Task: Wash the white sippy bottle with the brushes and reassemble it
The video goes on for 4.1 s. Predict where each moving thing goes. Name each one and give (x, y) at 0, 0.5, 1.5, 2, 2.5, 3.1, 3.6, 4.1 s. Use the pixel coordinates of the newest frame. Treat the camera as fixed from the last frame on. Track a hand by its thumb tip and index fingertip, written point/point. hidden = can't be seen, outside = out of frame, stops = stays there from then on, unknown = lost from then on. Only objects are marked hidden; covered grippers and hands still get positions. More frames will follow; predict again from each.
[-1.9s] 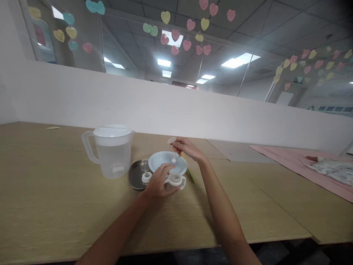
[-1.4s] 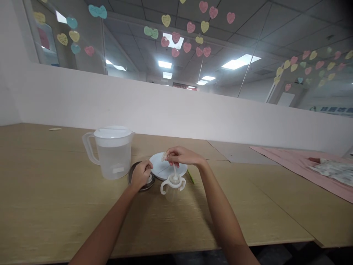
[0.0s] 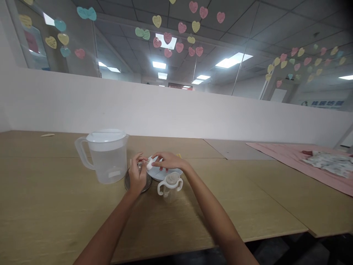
white screw collar ring: (149, 164) (157, 157) (161, 157) (168, 153) (177, 159) (179, 171) (177, 173) (173, 178)
left hand: (145, 162)/(142, 154) (154, 164)/(152, 158) (159, 165)/(159, 174) (158, 165)/(161, 165) (173, 184)/(178, 179) (173, 179)/(170, 169) (174, 179)/(170, 167) (177, 185)/(170, 168)
right hand: (152, 166)/(151, 160) (157, 164)/(151, 154) (164, 160)/(159, 159) (164, 159)/(164, 155) (177, 155)/(175, 154) (180, 168)/(177, 162) (177, 171)/(176, 167) (175, 175)/(173, 173)

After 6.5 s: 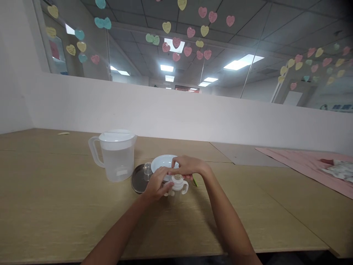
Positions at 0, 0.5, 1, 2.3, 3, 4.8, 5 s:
clear bottle cap: (147, 169) (149, 169) (157, 159) (176, 176) (175, 176) (178, 168) (181, 158)
left hand: (174, 182)/(175, 173) (148, 171)/(149, 164) (155, 165)/(154, 156) (183, 187)/(175, 181) (181, 190)/(173, 181) stops
right hand: (169, 175)/(174, 170) (171, 165)/(175, 167) (167, 165)/(164, 153) (181, 184)/(175, 169) (178, 188)/(173, 169) (174, 168)/(175, 165) (182, 157)/(182, 155)

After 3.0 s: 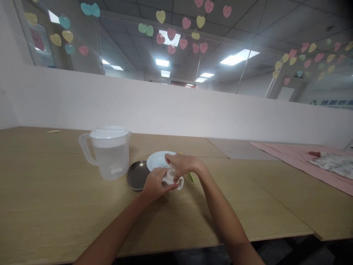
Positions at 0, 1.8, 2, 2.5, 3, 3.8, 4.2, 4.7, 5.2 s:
silicone nipple with weighted straw: (172, 170) (172, 170) (172, 170) (172, 170) (172, 168) (173, 164) (177, 145) (175, 155) (170, 158)
white screw collar ring: (170, 178) (170, 178) (170, 178) (170, 178) (167, 177) (172, 170) (175, 146) (174, 157) (167, 159)
clear bottle cap: (171, 173) (174, 165) (177, 155) (172, 164) hidden hidden hidden hidden hidden
left hand: (177, 186)/(169, 177) (178, 184)/(170, 176) (178, 185)/(170, 177) (179, 185)/(170, 178) (179, 186)/(172, 178) (178, 186)/(174, 172) (177, 188)/(171, 163) (158, 164)/(161, 167) (161, 168)/(162, 168)
right hand: (174, 185)/(169, 166) (170, 165)/(171, 162) (178, 153)/(177, 151) (172, 165)/(174, 166) (169, 182)/(168, 173) (176, 163)/(172, 164) (182, 139)/(180, 137) (177, 150)/(176, 150) (173, 154)/(172, 153)

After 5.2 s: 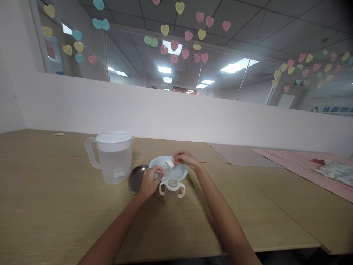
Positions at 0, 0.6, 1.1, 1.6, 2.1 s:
silicone nipple with weighted straw: (172, 163) (178, 158) (159, 166) hidden hidden
white screw collar ring: (169, 163) (176, 159) (158, 171) stops
left hand: (163, 173)/(164, 172) (163, 172)/(166, 171) (165, 170)/(162, 161) (165, 174)/(163, 166) (165, 174)/(163, 166)
right hand: (174, 159)/(174, 158) (181, 154)/(180, 153) (157, 165)/(158, 161) (159, 169)/(156, 167) (168, 168)/(159, 164)

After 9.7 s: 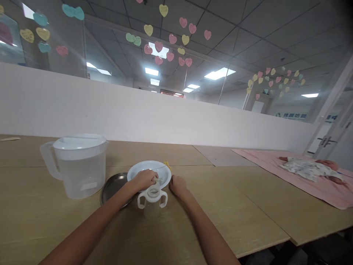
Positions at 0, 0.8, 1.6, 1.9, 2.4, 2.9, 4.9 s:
silicone nipple with weighted straw: hidden (146, 161) (145, 153) (145, 156) (146, 156) (140, 152) (111, 191)
yellow sponge brush with green handle: (169, 172) (183, 160) (168, 157) (162, 161) (166, 158) (166, 160) (162, 169)
left hand: (154, 182)/(157, 182) (145, 161)/(145, 165) (148, 152)/(147, 154) (148, 154)/(145, 157) (148, 154)/(147, 158) (141, 148)/(143, 152) (130, 174)/(121, 175)
right hand: (172, 181)/(173, 182) (185, 168)/(185, 169) (173, 170)/(171, 163) (169, 171)/(166, 166) (172, 170)/(170, 165) (171, 171)/(168, 166) (172, 169)/(175, 177)

